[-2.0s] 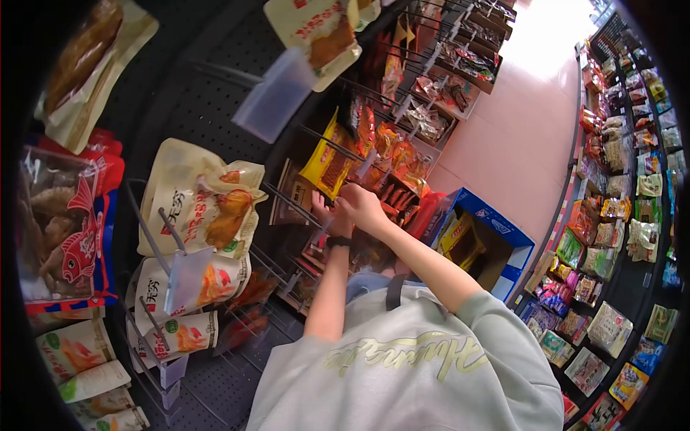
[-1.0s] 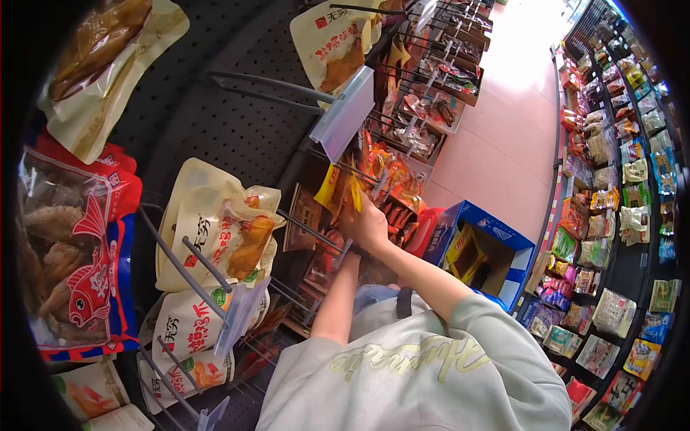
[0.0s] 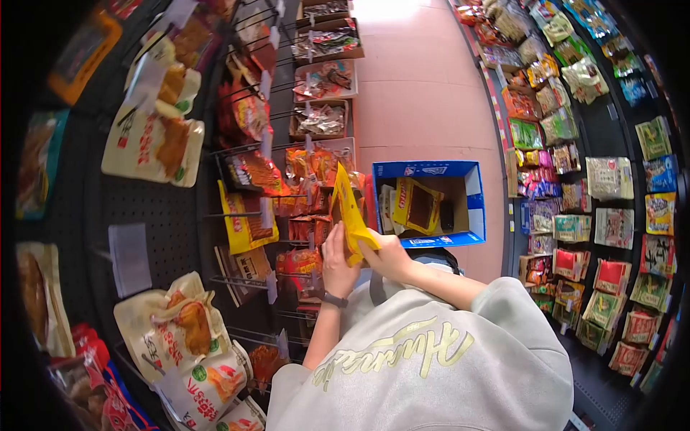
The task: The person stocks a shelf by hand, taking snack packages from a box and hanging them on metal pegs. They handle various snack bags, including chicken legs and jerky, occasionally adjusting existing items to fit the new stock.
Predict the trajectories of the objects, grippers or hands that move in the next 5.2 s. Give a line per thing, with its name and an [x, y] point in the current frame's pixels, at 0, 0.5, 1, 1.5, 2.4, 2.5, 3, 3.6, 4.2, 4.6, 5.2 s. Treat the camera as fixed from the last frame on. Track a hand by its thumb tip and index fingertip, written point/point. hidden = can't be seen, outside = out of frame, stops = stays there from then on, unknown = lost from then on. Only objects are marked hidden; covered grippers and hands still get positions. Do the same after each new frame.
yellow jerky packet: [349, 213] [439, 196] [432, 204] [428, 204] [419, 200] [424, 201] [433, 197] [409, 218] [397, 200] [399, 213] [399, 213]
yellow jerky packet: [416, 206] [416, 206] [416, 206] [416, 206] [417, 194] [422, 196] [431, 194] [407, 212] hidden hidden hidden
cream snack packet: [389, 208] [389, 208] [389, 208] [389, 199] [409, 209] [414, 205] [418, 201] [394, 205] hidden hidden hidden
left hand: [358, 254]/[342, 222] [437, 196]/[441, 198] [432, 205]/[431, 205] [402, 210]/[382, 196] [414, 214]/[410, 210] [419, 211]/[416, 211] [428, 206]/[426, 204] [394, 220]/[386, 204] [388, 202]/[393, 184] [306, 243]/[303, 232] [252, 248]/[244, 238]
right hand: [362, 244]/[359, 236] [446, 223]/[444, 214] [438, 225]/[436, 224] [424, 219]/[428, 219] [416, 202]/[430, 191] [422, 201]/[437, 195] [431, 200]/[440, 193] [420, 218]/[411, 208] [399, 209]/[397, 203] [371, 205]/[367, 199] [290, 213]/[283, 208]

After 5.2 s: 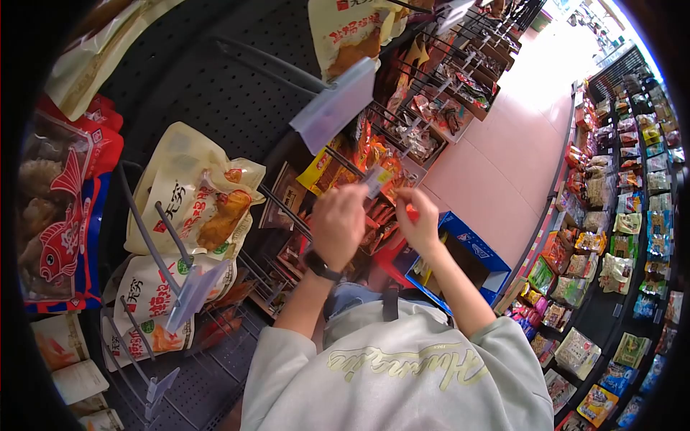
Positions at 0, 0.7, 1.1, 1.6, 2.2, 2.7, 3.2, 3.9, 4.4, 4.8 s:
yellow jerky packet: [327, 172] [328, 162] [347, 172] [352, 184] [464, 248] [472, 272] [443, 251] [433, 255] stops
cream chicken leg packet: [348, 34] [348, 34] [348, 34] [348, 34] [348, 34] [348, 34] [348, 34] [348, 34] [356, 37] [380, 52]
left hand: [360, 202]/[365, 189] [317, 158]/[318, 158] [345, 190]/[339, 184] [359, 213]/[355, 208] [466, 275]/[468, 271] [475, 297]/[486, 289] [441, 278]/[443, 266] [361, 59]/[380, 30] outside [364, 6]/outside
right hand: [400, 201]/[400, 193] [342, 141]/[334, 137] [358, 156]/[360, 156] [401, 129]/[391, 121] [485, 274]/[479, 260] [482, 286]/[488, 279] [448, 260]/[439, 260] [455, 91]/[445, 82] outside [420, 12]/[416, 8]

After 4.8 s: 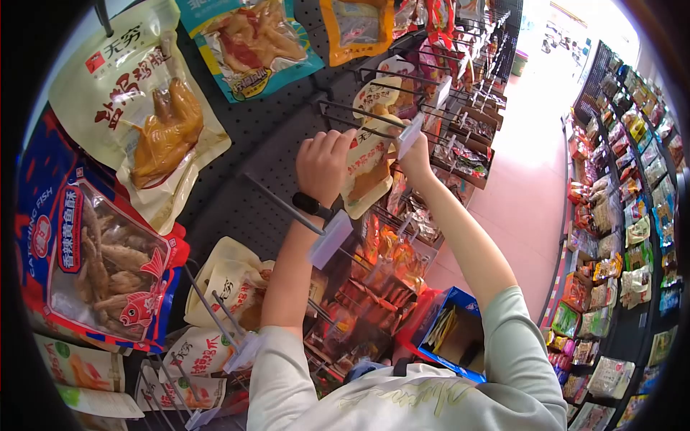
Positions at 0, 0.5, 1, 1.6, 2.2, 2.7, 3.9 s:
cream chicken leg packet: [368, 168] [398, 179] [414, 195] [504, 313] [482, 348] [454, 336] hidden
left hand: [345, 144]/[352, 131] [379, 150]/[371, 143] [408, 168]/[407, 166] [502, 315]/[502, 313] [477, 355]/[481, 349] [451, 351]/[452, 342] [375, 250]/[364, 243]
right hand: [390, 130]/[388, 125] [425, 139]/[420, 139] [441, 156]/[436, 156] [530, 314]/[530, 311] [481, 350]/[480, 349] [453, 342]/[453, 338] [370, 244]/[375, 236]

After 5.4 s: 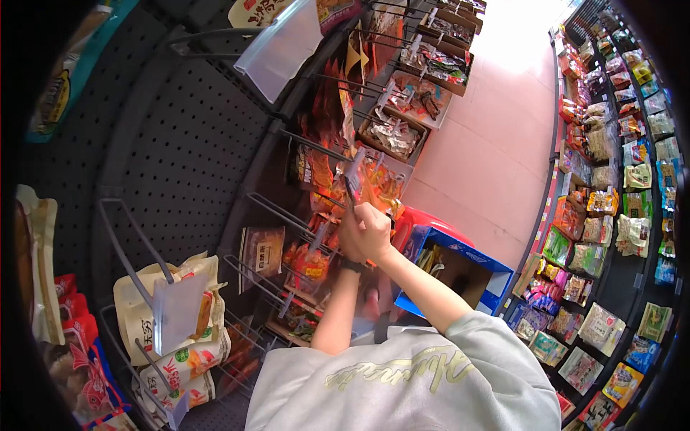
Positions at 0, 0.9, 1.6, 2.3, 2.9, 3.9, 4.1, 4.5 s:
black and orange spicy strip packet: [355, 192] [446, 288] [500, 311] [452, 280] [447, 274] hidden hidden hidden
left hand: [364, 219]/[357, 206] [431, 318]/[445, 307] [466, 337]/[488, 315] [452, 296]/[446, 290] [432, 291]/[427, 275] [329, 230]/[324, 219] [328, 214]/[309, 202] [334, 200]/[319, 187]
right hand: [351, 211]/[358, 213] [476, 306]/[480, 283] [500, 316]/[500, 305] [445, 291]/[449, 280] [438, 293]/[437, 285] [347, 215]/[347, 202] [323, 204]/[326, 187] [311, 185]/[318, 177]

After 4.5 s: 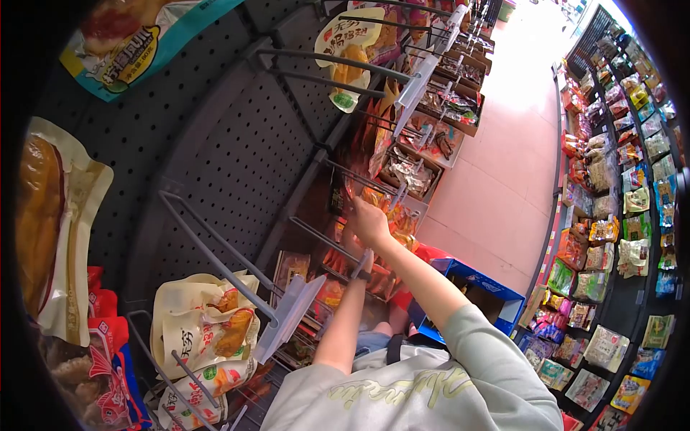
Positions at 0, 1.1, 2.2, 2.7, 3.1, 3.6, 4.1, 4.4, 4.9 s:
black and orange spicy strip packet: [348, 196] [388, 229] [515, 308] [510, 321] [465, 304] [459, 302] hidden hidden hidden
black and orange spicy strip packet: hidden [345, 199] [345, 199] [345, 199] [345, 199] [345, 199] [345, 199] [345, 199] [340, 185]
left hand: [368, 231]/[354, 218] [390, 248]/[388, 234] [487, 350]/[514, 325] [502, 347]/[506, 329] [480, 320]/[463, 317] [459, 325]/[454, 314] [372, 280]/[373, 274] [352, 242]/[337, 233] [361, 218]/[350, 207]
right hand: [351, 214]/[357, 207] [391, 240]/[394, 238] [512, 341]/[506, 342] [502, 349]/[504, 347] [467, 338]/[468, 325] [446, 335]/[442, 319] [424, 283]/[420, 275] [355, 232]/[344, 211] [338, 211]/[334, 198]

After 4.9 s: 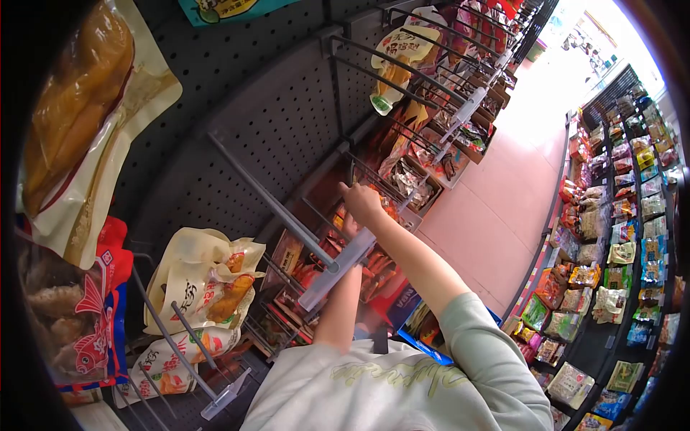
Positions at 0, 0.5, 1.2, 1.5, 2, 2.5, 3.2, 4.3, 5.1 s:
black and orange spicy strip packet: hidden hidden hidden hidden hidden [469, 334] [442, 315] [448, 311] [454, 321]
black and orange spicy strip packet: [353, 180] [373, 191] [397, 250] [418, 288] [483, 323] [496, 351] [456, 321] [454, 315] [462, 329]
left hand: [368, 214]/[360, 201] [379, 223]/[375, 215] [390, 264]/[393, 251] [393, 306]/[404, 289] [466, 355]/[478, 348] [468, 371]/[478, 370] [430, 340]/[434, 324] [430, 329]/[434, 312] [432, 296]/[437, 286]
right hand: [348, 203]/[347, 190] [373, 220]/[378, 208] [408, 262]/[412, 254] [425, 305]/[445, 284] [480, 342]/[481, 334] [485, 366]/[484, 363] [445, 337]/[451, 326] [440, 327]/[441, 316] [470, 309]/[467, 308]

